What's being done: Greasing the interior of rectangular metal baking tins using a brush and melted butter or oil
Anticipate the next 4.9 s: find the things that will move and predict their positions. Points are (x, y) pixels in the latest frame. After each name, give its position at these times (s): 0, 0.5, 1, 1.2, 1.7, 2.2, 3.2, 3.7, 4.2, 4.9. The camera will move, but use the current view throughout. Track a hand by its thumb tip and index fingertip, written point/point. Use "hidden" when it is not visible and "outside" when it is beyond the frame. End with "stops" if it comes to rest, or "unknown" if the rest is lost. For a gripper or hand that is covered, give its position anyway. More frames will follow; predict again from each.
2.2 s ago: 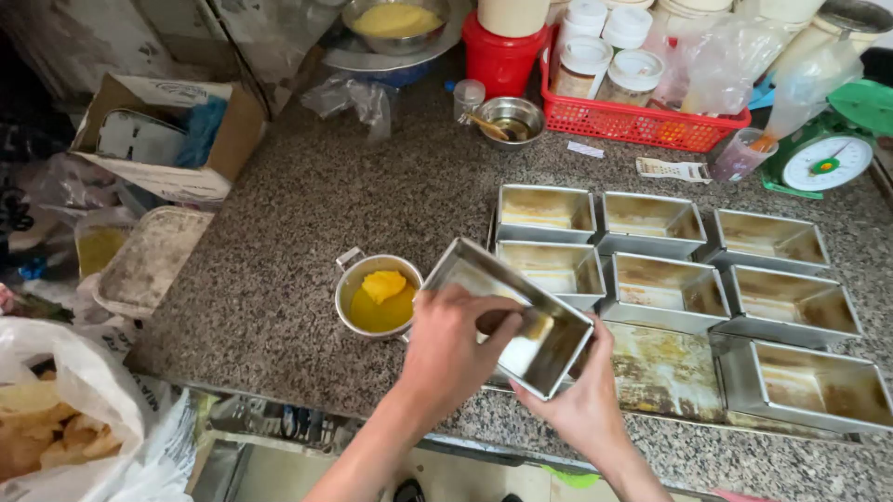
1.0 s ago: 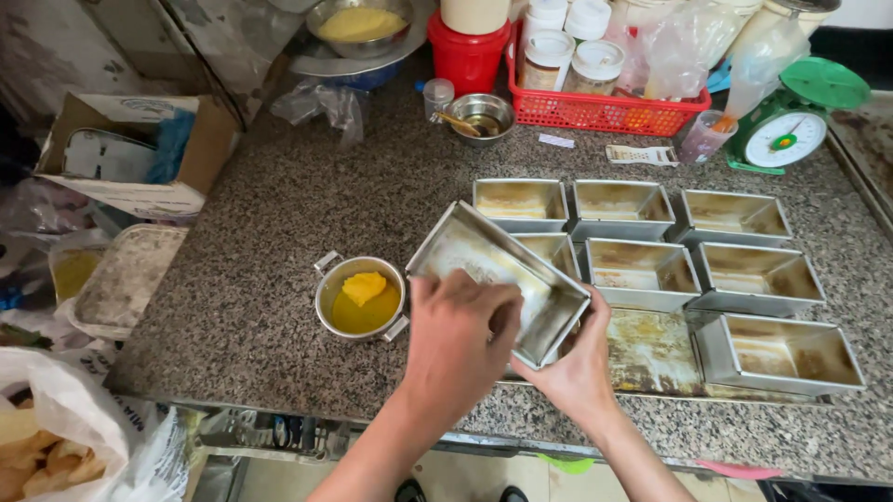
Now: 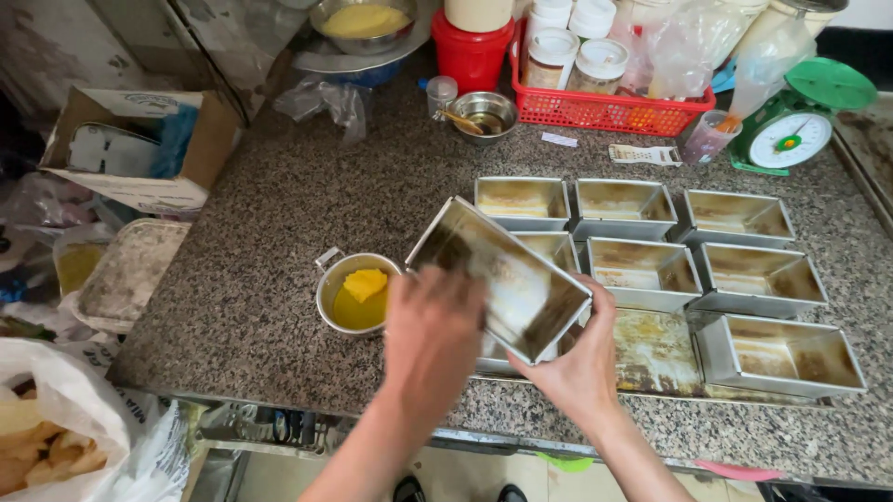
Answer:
rectangular metal loaf tin: (500, 280) (509, 269) (507, 273) (508, 277) (500, 244) (500, 255) (516, 320) (532, 314) (525, 314) (503, 307)
small pastry brush: (502, 293) (490, 264) (550, 304) (485, 256) hidden hidden hidden hidden hidden (477, 278)
left hand: (470, 294)/(482, 282) (480, 280)/(493, 292) (550, 325)/(553, 317) (485, 272)/(492, 264) (506, 286)/(512, 281) (476, 273)/(479, 269) (501, 318)/(509, 321) (483, 303)/(483, 319) (462, 287)/(466, 281) (484, 290)/(481, 319)
right hand: (509, 353)/(583, 278) (506, 346)/(596, 283) (512, 348)/(591, 288) (506, 352)/(594, 280) (521, 316)/(585, 235) (523, 327)/(584, 248) (529, 387)/(586, 279) (542, 380)/(601, 280) (535, 385)/(596, 275) (530, 386)/(574, 269)

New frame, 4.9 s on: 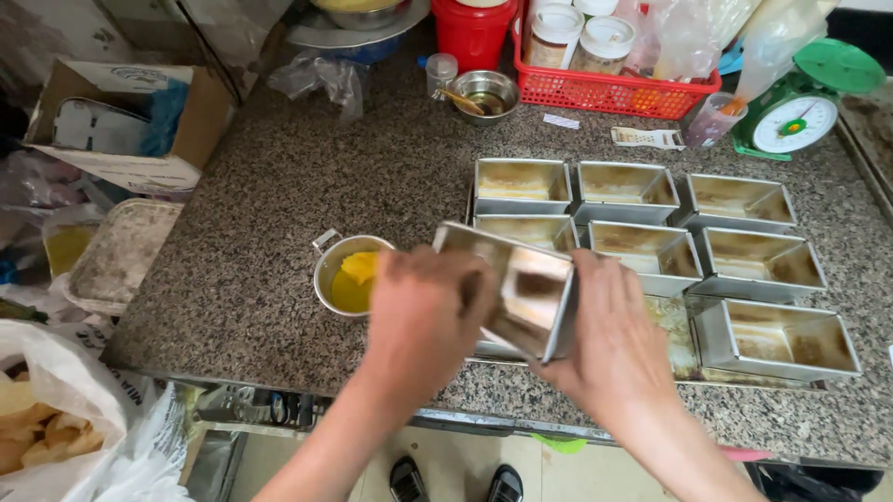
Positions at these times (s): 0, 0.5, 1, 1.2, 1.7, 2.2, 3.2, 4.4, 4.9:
rectangular metal loaf tin: (505, 290) (501, 278) (484, 273) (468, 276) (486, 268) (483, 266) (531, 204) (523, 213) (527, 212)
small pastry brush: (480, 259) (474, 266) (458, 259) (452, 256) (435, 248) (429, 230) (563, 269) (557, 283) (540, 237)
left hand: (487, 272)/(484, 302) (473, 284)/(482, 272) (460, 294)/(465, 291) (459, 289)/(475, 287) (447, 268)/(449, 267) (431, 258)/(430, 240) (559, 326)/(586, 275) (550, 326)/(550, 323) (549, 272)/(542, 272)
right hand: (531, 368)/(578, 252) (545, 347)/(557, 247) (532, 350)/(546, 240) (536, 349)/(528, 245) (530, 342)/(553, 236) (514, 339)/(565, 239) (594, 283)/(626, 279) (558, 263)/(623, 263) (553, 270)/(621, 262)

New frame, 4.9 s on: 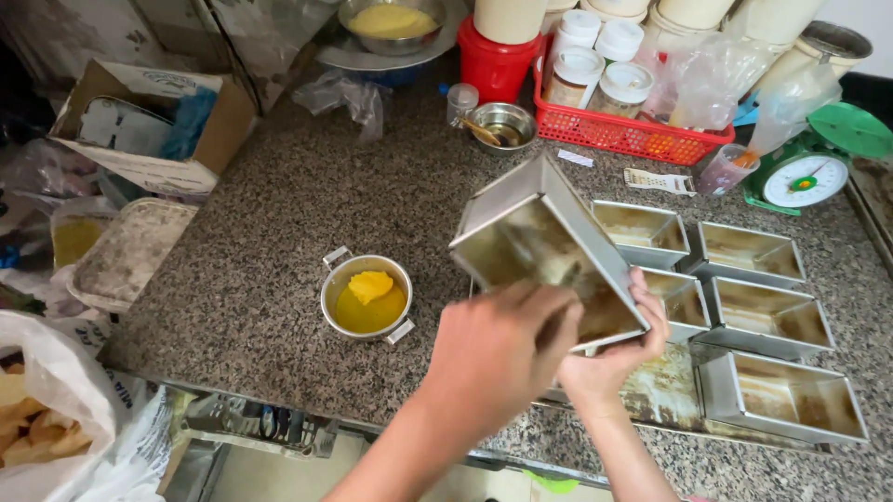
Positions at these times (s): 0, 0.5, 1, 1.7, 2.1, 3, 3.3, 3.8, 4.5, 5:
rectangular metal loaf tin: (547, 251) (545, 252) (531, 294) (531, 287) (498, 285) (508, 281) (513, 280) (509, 281) (513, 278) (505, 286)
small pastry brush: (564, 280) (567, 340) (371, 294) (349, 240) (461, 310) (533, 359) (531, 346) (507, 337) (454, 303) (468, 294)
left hand: (571, 317)/(563, 315) (553, 374)/(552, 377) (378, 280)/(366, 297) (347, 273)/(349, 262) (440, 335)/(462, 308) (516, 398)/(538, 389) (524, 385)/(543, 374) (499, 374)/(515, 357) (422, 346)/(473, 324) (455, 321)/(459, 329)
right hand: (568, 311)/(639, 310) (531, 322)/(637, 271) (538, 360)/(621, 297) (532, 353)/(615, 293) (514, 349)/(554, 268) (535, 342)/(578, 280) (533, 350)/(581, 278) (535, 346)/(579, 284) (562, 346)/(588, 285) (557, 356)/(575, 293)

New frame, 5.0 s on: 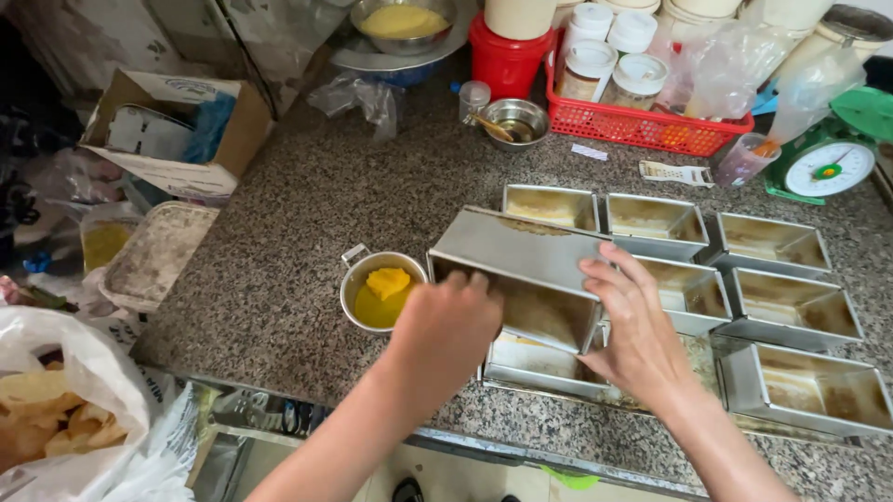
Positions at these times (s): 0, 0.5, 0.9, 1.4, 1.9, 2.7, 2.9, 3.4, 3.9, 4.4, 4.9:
rectangular metal loaf tin: (518, 279) (524, 275) (503, 273) (515, 274) (529, 266) (530, 272) (530, 273) (527, 273) (523, 275) (499, 278) (497, 270)
small pastry brush: (481, 287) (494, 278) (543, 313) (490, 298) (479, 284) (486, 285) (484, 284) (481, 281) (472, 312) (521, 314) (536, 303)
left hand: (468, 314)/(472, 322) (482, 306)/(485, 301) (539, 360)/(542, 356) (491, 332)/(483, 331) (453, 312)/(482, 304) (484, 311)/(494, 296) (454, 324)/(464, 317) (473, 322)/(493, 293) (461, 354)/(465, 347) (509, 348)/(550, 327) (527, 349)/(548, 327)
right hand: (571, 348)/(588, 284) (555, 337)/(596, 279) (536, 342)/(579, 282) (550, 338)/(585, 284) (554, 333)/(599, 278) (551, 338)/(604, 281) (566, 332)/(604, 282) (560, 331)/(603, 280) (584, 334)/(594, 282) (537, 337)/(575, 282) (531, 334)/(574, 278)

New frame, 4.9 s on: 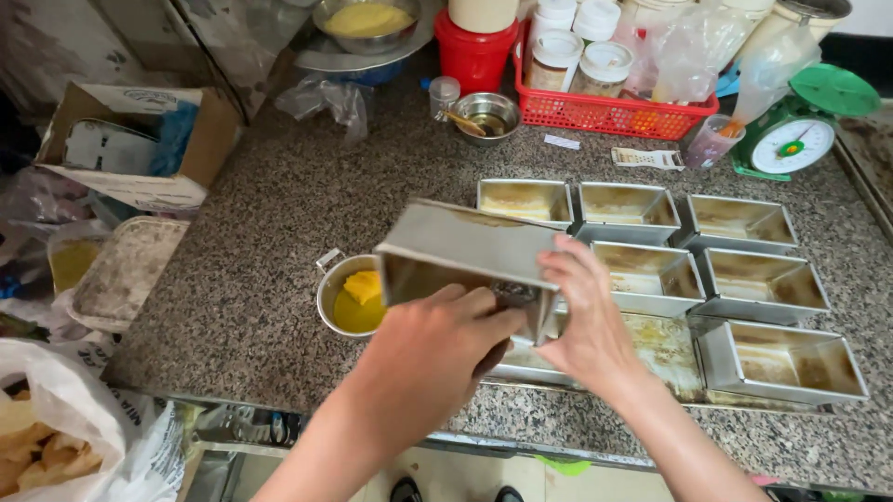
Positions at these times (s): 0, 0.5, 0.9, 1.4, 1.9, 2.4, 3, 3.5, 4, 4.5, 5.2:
rectangular metal loaf tin: (470, 268) (523, 300) (504, 364) (477, 355) (473, 359) (442, 390) (481, 396) (490, 395) (489, 388) (495, 393) (534, 386)
small pastry brush: (508, 298) (345, 288) (377, 290) (341, 295) (362, 302) hidden hidden hidden hidden hidden hidden
left hand: (501, 346)/(521, 322) (341, 282)/(340, 281) (385, 277)/(366, 300) (347, 296)/(351, 292) (360, 310)/(360, 300) (480, 371)/(479, 380) (508, 381)/(492, 403) (480, 321)/(473, 366) (509, 336)/(507, 347) (509, 374)/(494, 393) (478, 356)/(465, 393)
right hand: (509, 329)/(545, 271) (551, 362)/(599, 281) (540, 407)/(574, 324) (515, 401)/(549, 314) (513, 401)/(547, 309) (494, 421)/(497, 316) (540, 419)/(537, 322) (544, 416)/(543, 322) (544, 417)/(539, 318) (554, 419)/(546, 317) (594, 410)/(584, 313)

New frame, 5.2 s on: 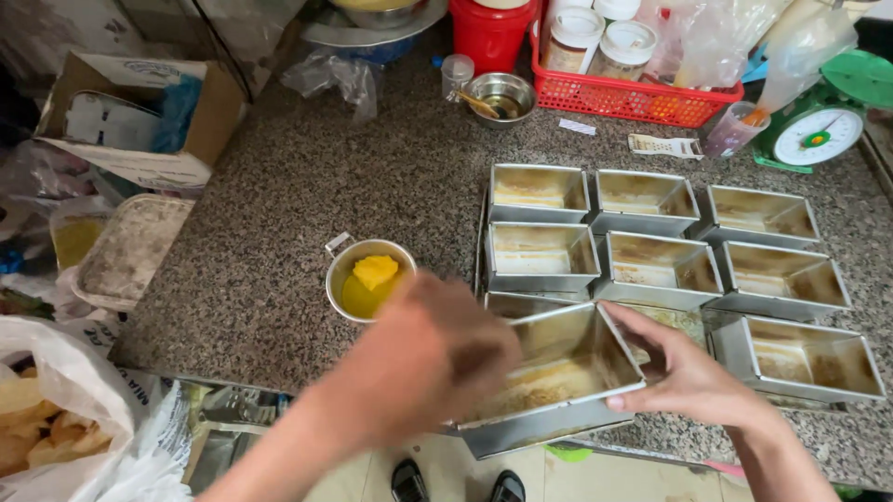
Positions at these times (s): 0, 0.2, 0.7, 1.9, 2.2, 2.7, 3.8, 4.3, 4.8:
rectangular metal loaf tin: (547, 378) (549, 377) (547, 391) (529, 394) (526, 399) (516, 407) (525, 418) (540, 412) (527, 397)
left hand: (500, 350)/(486, 389) (509, 347)/(498, 356) (515, 402)/(487, 425) (514, 378)/(493, 406) (518, 366)/(478, 413) (512, 319)/(522, 340) (544, 363)/(514, 374) (534, 402)/(509, 413) (563, 402)/(565, 399)
right hand: (610, 405)/(601, 306) (612, 407)/(602, 306) (612, 422)/(592, 309) (596, 415)/(576, 311) (592, 416)/(567, 315) (583, 419)/(561, 326) (605, 431)/(563, 316) (614, 429)/(574, 319) (595, 420)/(571, 311)

